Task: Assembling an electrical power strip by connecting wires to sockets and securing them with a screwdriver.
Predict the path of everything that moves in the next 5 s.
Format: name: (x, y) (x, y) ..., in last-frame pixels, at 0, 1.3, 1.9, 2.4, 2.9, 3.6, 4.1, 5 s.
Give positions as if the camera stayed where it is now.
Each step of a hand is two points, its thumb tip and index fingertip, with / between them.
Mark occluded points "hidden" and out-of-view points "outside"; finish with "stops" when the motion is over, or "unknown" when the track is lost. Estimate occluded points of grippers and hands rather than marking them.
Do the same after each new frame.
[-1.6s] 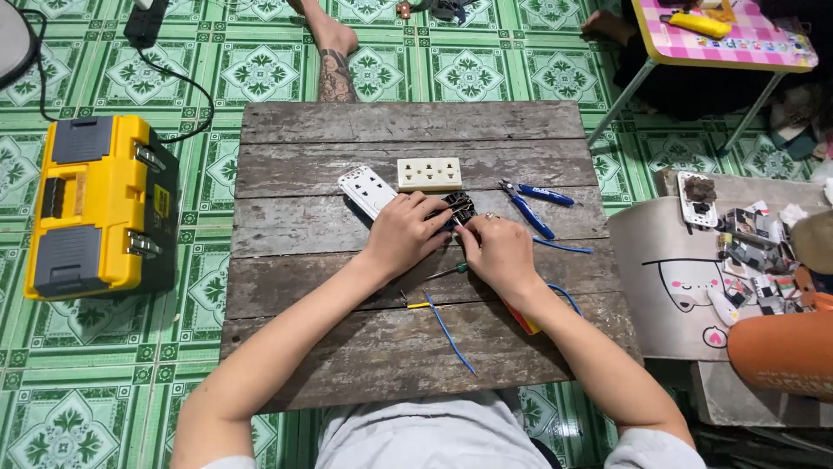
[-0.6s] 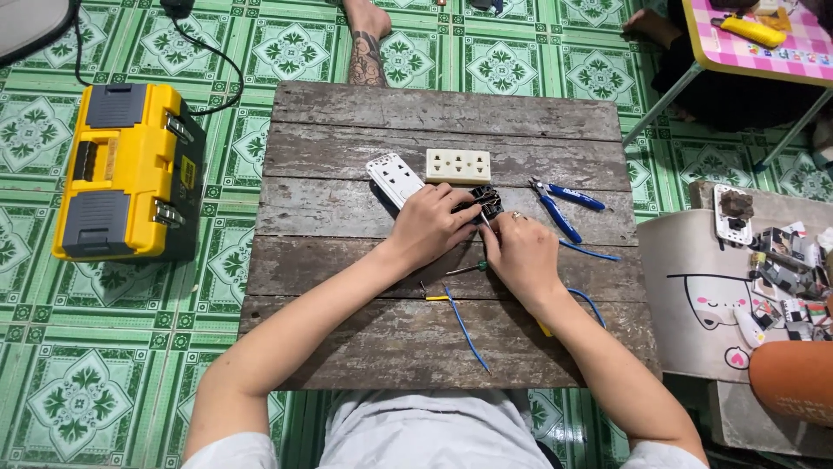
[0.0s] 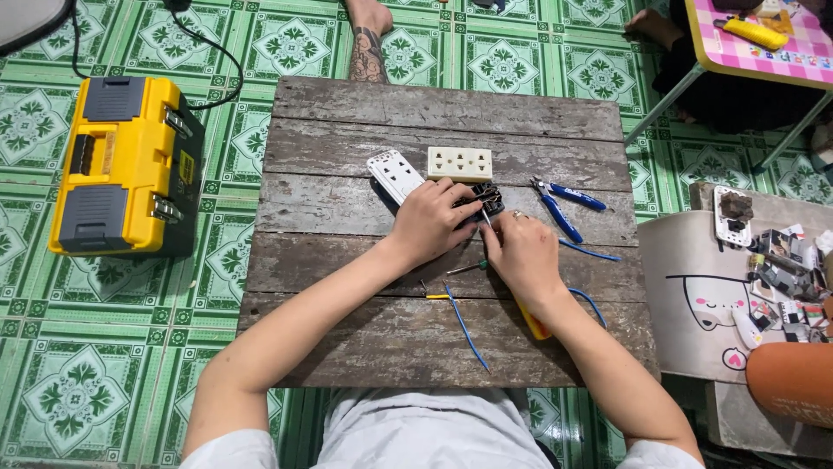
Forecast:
yellow and red screwdriver: (530, 317) (531, 312) (528, 291) (514, 268) (522, 268) stops
right hand: (487, 229)/(497, 229) (483, 229)/(494, 229) (488, 223)/(486, 227) (512, 299)/(536, 249) (522, 291)/(538, 274) (528, 292)/(540, 272) (528, 291)/(542, 272) (534, 297)/(541, 271)

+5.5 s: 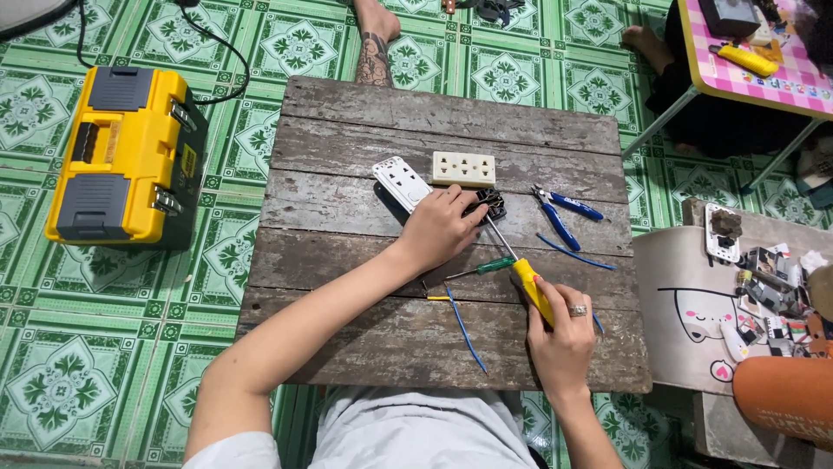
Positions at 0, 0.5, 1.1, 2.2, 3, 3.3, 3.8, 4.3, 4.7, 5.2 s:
right hand: (536, 307)/(541, 280) (531, 299)/(538, 280) (535, 299)/(538, 281) (506, 294)/(540, 269) (511, 289)/(531, 273) (513, 283)/(530, 272) (520, 304)/(533, 280) (526, 298)/(550, 276) (527, 298)/(552, 270) (543, 293)/(558, 275)

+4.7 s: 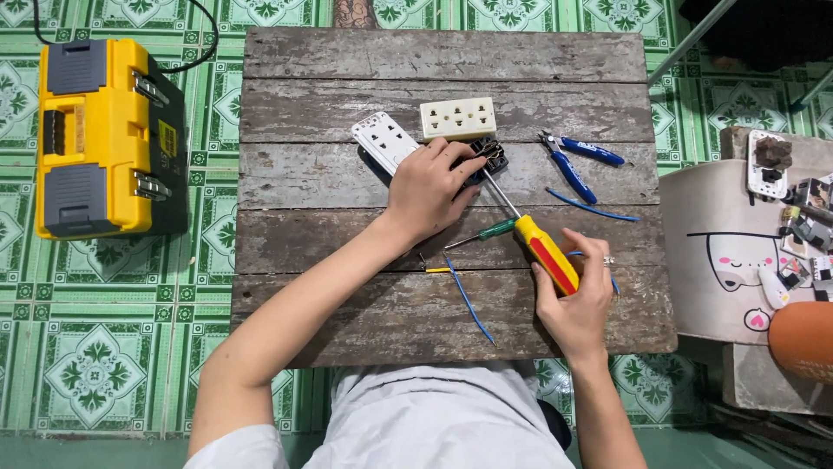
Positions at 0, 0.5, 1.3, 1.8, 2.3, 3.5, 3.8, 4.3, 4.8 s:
yellow and red screwdriver: (527, 231) (531, 226) (538, 142) (524, 154) (533, 152) (534, 163) stops
black socket base with brass contacts: (484, 156) (482, 158) (468, 182) (473, 185) (488, 189) (495, 209) (497, 203) (500, 201) (497, 214)
white socket with faceplate: (388, 145) (388, 145) (388, 145) (388, 145) (388, 145) (420, 155) (421, 157) (418, 159) (413, 158)
left hand: (475, 185)/(480, 160) (473, 184)/(479, 160) (450, 203)/(454, 168) (447, 200)/(467, 168) (453, 198)/(477, 168) (468, 217)/(487, 186) (470, 214)/(485, 185) (471, 213)/(488, 182) (470, 225)/(486, 188)
right hand: (538, 259)/(565, 228) (555, 254)/(573, 232) (539, 159)/(545, 146) (520, 207)/(510, 176) (504, 205)/(498, 161) (495, 210)/(504, 194) (497, 206)/(507, 198) (497, 204)/(513, 199) (495, 205)/(526, 181)

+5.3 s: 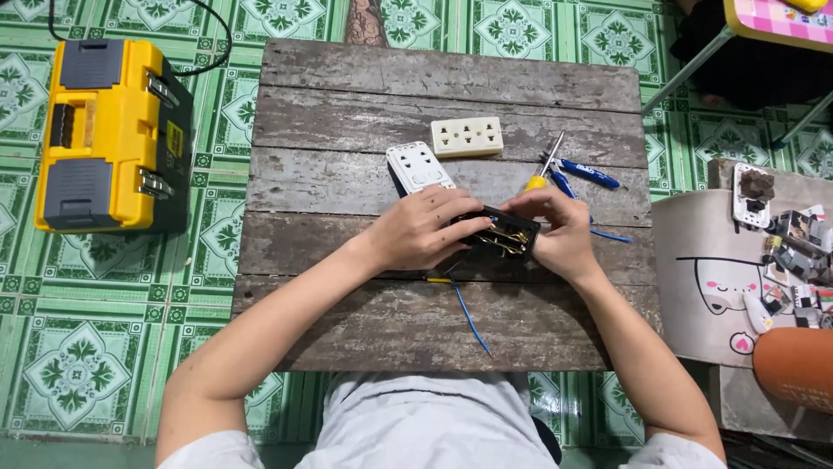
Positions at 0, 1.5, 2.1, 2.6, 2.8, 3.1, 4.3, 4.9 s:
black socket base with brass contacts: (500, 233) (492, 232) (494, 219) (501, 211) (501, 208) (493, 203) (497, 203) (495, 190)
white socket with faceplate: (420, 172) (418, 170) (413, 164) (419, 162) (420, 160) (417, 154) (425, 147) (423, 143)
left hand: (474, 239)/(489, 218) (466, 242)/(469, 232) (471, 228)/(467, 212) (425, 264)/(430, 251) (418, 276)/(421, 261) (414, 271)/(414, 263) (446, 228)/(446, 219) (479, 227)/(469, 227)
right hand: (496, 224)/(511, 201) (488, 242)/(487, 235) (492, 230)/(491, 220) (504, 222)/(504, 211) (503, 221)/(504, 211) (498, 217)/(500, 205) (501, 213)/(502, 205) (498, 207)/(500, 195)

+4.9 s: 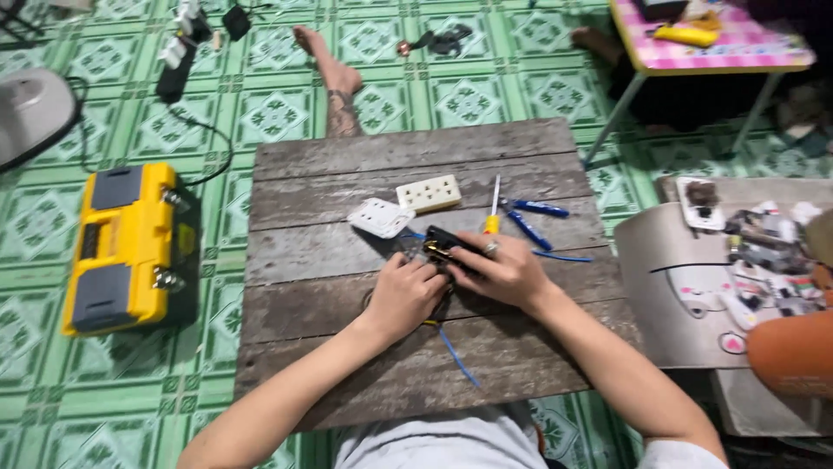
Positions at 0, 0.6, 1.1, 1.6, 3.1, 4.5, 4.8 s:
yellow and red screwdriver: (492, 224) (492, 224) (492, 224) (492, 226) (502, 262) (516, 279) (528, 269)
left hand: (448, 282)/(438, 284) (441, 271)/(438, 271) (419, 259)/(433, 256) (424, 256)/(432, 253) (426, 254)/(432, 252) (434, 270)/(439, 264) (443, 276)/(440, 253)
right hand: (457, 261)/(456, 251) (447, 263)/(447, 250) (447, 268)/(444, 255) (479, 234)/(472, 228) (487, 256)/(470, 258) (472, 279)/(454, 270) (470, 268)/(460, 265)

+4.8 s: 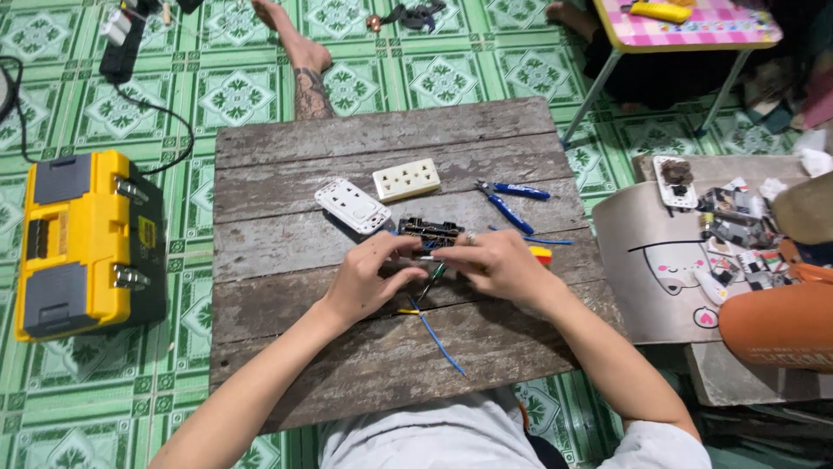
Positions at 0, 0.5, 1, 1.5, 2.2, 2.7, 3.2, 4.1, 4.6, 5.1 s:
yellow and red screwdriver: (508, 257) (525, 221) (521, 225) (522, 222) (513, 228) (510, 232) (510, 234) (519, 215) (481, 214) (448, 218)
black socket base with brass contacts: (431, 234) (431, 244) (430, 243) (433, 243) (430, 250) (430, 252) (431, 256) (424, 253) (412, 257) (410, 257)
left hand: (423, 266)/(419, 243) (419, 258)/(421, 230) (425, 262)/(421, 229) (424, 258)/(424, 234) (417, 251)/(410, 251) (415, 250)/(410, 247) (412, 258)/(411, 260) (414, 258)/(423, 233) (414, 258)/(423, 246) (418, 258)/(423, 249)
right hand: (450, 257)/(440, 255) (481, 217)/(469, 213) (476, 219)/(465, 218) (481, 215)/(463, 214) (475, 230)/(454, 228) (472, 229)/(453, 228) (470, 229)/(453, 231) (469, 227)/(454, 236) (456, 229)/(446, 246) (456, 232)/(438, 250)

